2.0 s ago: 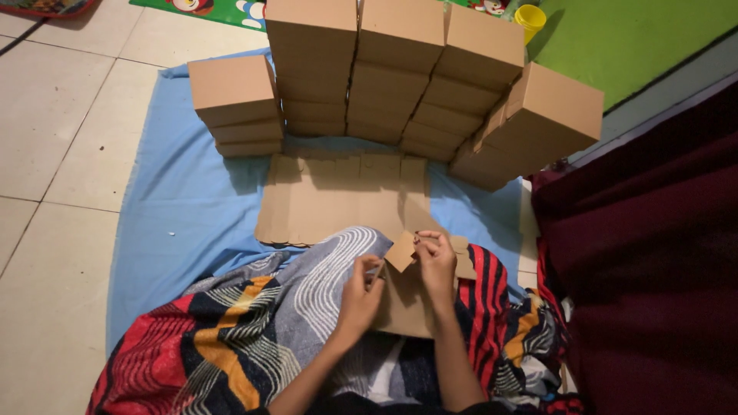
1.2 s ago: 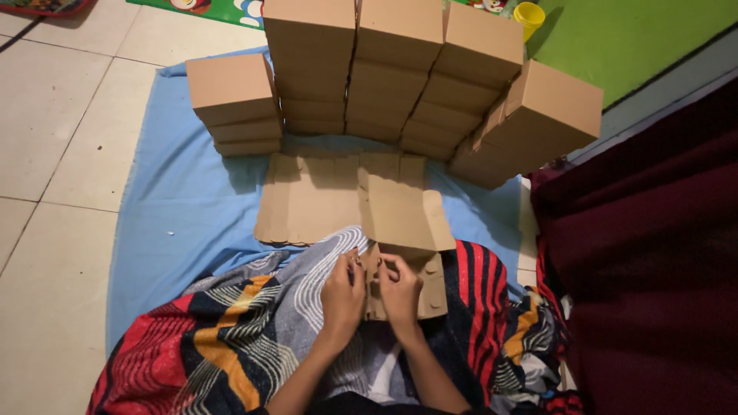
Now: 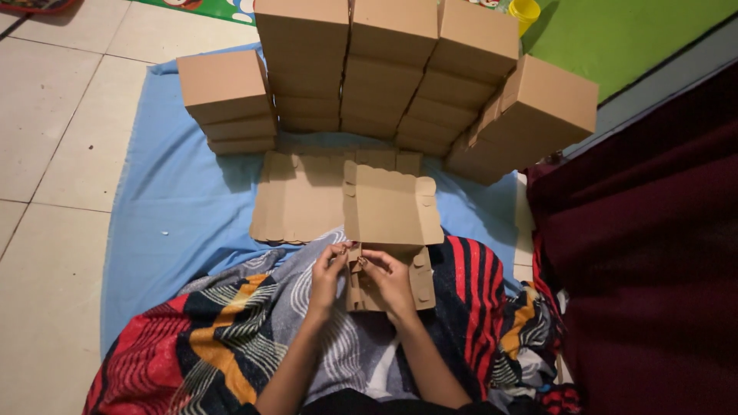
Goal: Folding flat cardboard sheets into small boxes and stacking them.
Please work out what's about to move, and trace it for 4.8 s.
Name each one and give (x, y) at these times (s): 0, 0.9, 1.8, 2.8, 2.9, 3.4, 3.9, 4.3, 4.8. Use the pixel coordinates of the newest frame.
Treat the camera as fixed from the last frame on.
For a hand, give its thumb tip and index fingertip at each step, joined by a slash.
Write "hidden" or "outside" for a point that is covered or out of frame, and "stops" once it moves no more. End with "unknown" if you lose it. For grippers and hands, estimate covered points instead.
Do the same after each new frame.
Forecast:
brown cardboard box with scalloped lid: (391, 237) (389, 239) (373, 258) (339, 273) (338, 270) (334, 270) (335, 268) (339, 265) (360, 267)
left hand: (346, 254)/(345, 259) (364, 255)/(355, 243) (325, 257)/(330, 250) (367, 294)/(357, 283) (368, 294)/(362, 285) (384, 300)/(387, 282) (383, 301)/(390, 280) (391, 300)/(396, 279) (357, 269)/(338, 251)
right hand: (363, 264)/(364, 253) (365, 264)/(356, 260) (433, 244)/(432, 240) (401, 287)/(397, 283) (400, 286)/(396, 282) (404, 289)/(402, 279) (406, 287)/(398, 285) (403, 285)/(405, 287) (422, 272)/(435, 250)

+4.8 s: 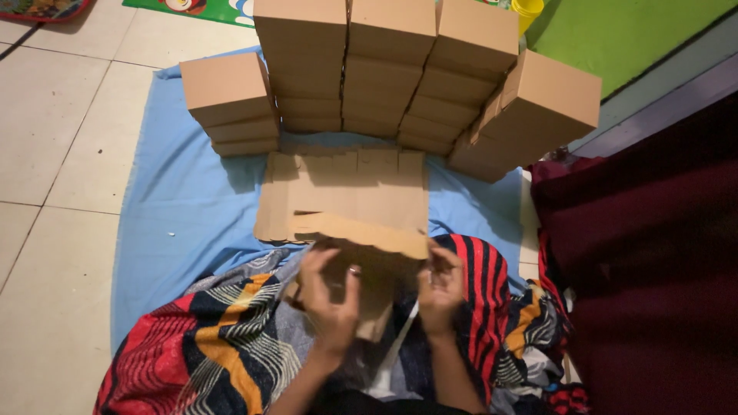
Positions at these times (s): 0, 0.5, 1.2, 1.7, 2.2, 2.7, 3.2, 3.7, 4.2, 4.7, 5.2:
brown cardboard box with scalloped lid: (360, 267) (381, 277) (391, 274) (387, 267) (388, 266) (393, 267) (391, 261) (388, 261) (384, 266) (385, 266) (371, 255)
left hand: (356, 269)/(337, 251) (326, 253)/(332, 240) (343, 277)/(347, 251) (343, 277)/(344, 254) (346, 276)/(348, 260) (354, 279)/(357, 268) (357, 288)/(360, 277) (360, 285)/(350, 279) (347, 278)/(334, 259) (340, 259)/(334, 242) (321, 249)/(329, 236)
right hand: (422, 272)/(435, 250) (448, 253)/(447, 240) (364, 285)/(365, 270) (375, 271)/(377, 271) (377, 269)/(378, 266) (372, 276)/(368, 265) (371, 277)/(370, 269) (369, 280)/(365, 260) (421, 256)/(439, 235) (436, 226)/(423, 198) (425, 255)/(427, 231)

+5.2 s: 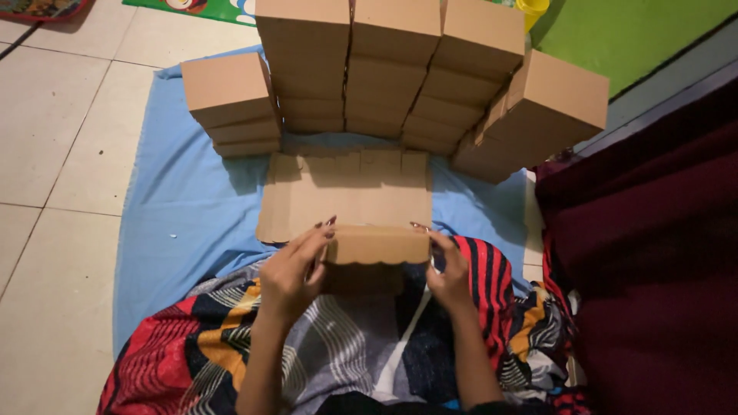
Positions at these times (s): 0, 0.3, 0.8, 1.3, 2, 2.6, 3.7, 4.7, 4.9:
brown cardboard box with scalloped lid: (371, 256) (363, 259) (344, 253) (349, 247) (363, 239) (359, 252) (367, 263) (358, 274) (358, 274)
left hand: (321, 251)/(329, 237) (317, 288)/(325, 270) (309, 283)/(297, 259) (311, 277)/(314, 245) (307, 230)/(316, 208) (301, 259)/(297, 234) (330, 272)/(316, 251) (315, 294)/(308, 272) (314, 293)/(307, 274)
right hand: (426, 255)/(428, 232) (421, 284)/(417, 258) (395, 283)/(398, 252) (390, 273)/(381, 238) (420, 232)/(415, 194) (410, 271)/(398, 239) (406, 274)/(416, 251) (406, 285)/(414, 263) (404, 287)/(414, 264)

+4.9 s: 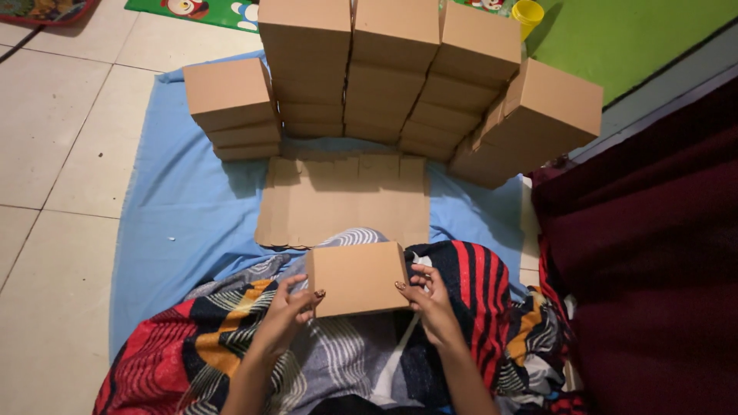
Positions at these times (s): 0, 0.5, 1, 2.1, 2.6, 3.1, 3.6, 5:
brown cardboard box with scalloped lid: (357, 278) (358, 279) (360, 278) (360, 284) (359, 285) (360, 284) (359, 277) (196, 70)
left hand: (314, 297)/(306, 277) (316, 298)/(309, 279) (322, 303)/(306, 278) (319, 315)/(310, 292) (318, 316)/(311, 291) (330, 307)/(317, 272) (336, 299)/(320, 258) (161, 78)/(171, 88)
right hand: (404, 291)/(413, 268) (404, 288)/(411, 268) (403, 287)/(410, 268) (401, 297)/(410, 273) (399, 296)/(405, 266) (400, 297)/(399, 270) (389, 296)/(397, 258) (391, 279)/(386, 267)

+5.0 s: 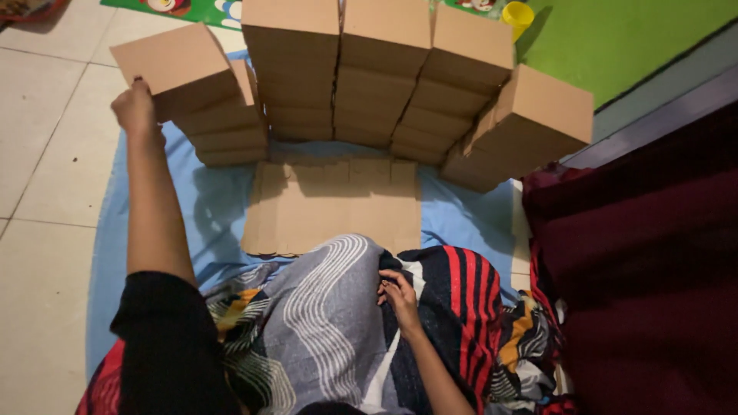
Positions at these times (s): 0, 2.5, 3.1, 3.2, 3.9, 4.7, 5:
brown cardboard box with scalloped lid: (176, 69) (205, 69) stops
flat die-cut cardboard sheet: (332, 205) (332, 205) (332, 205) (332, 205) (346, 202) (349, 203) (355, 202)

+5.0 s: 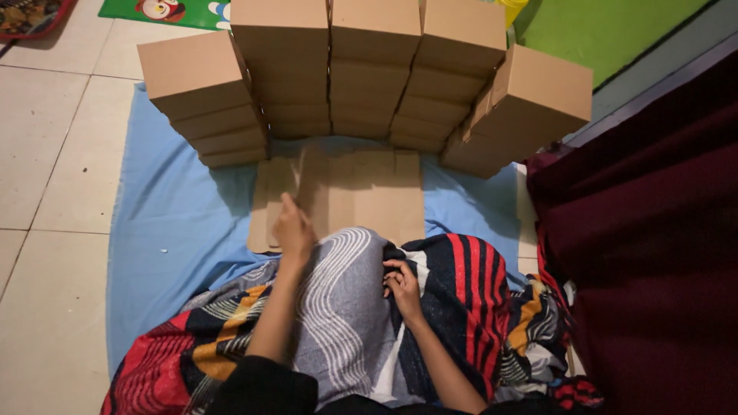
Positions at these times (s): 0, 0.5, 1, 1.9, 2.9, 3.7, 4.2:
flat die-cut cardboard sheet: (352, 196) (391, 171) (403, 162) (378, 195) (459, 184) (382, 198) (357, 219)
left hand: (299, 217)/(286, 196) (360, 177)/(368, 178) (384, 156)/(385, 155) (345, 220)/(339, 187) (355, 206)/(353, 197) (343, 268)/(336, 245) (333, 285)/(334, 259)
right hand: (386, 280)/(385, 263) (389, 280)/(387, 263) (375, 258)/(408, 228) (425, 204)/(429, 209) (514, 176)/(522, 164) (361, 261)/(357, 239) (349, 297)/(341, 285)

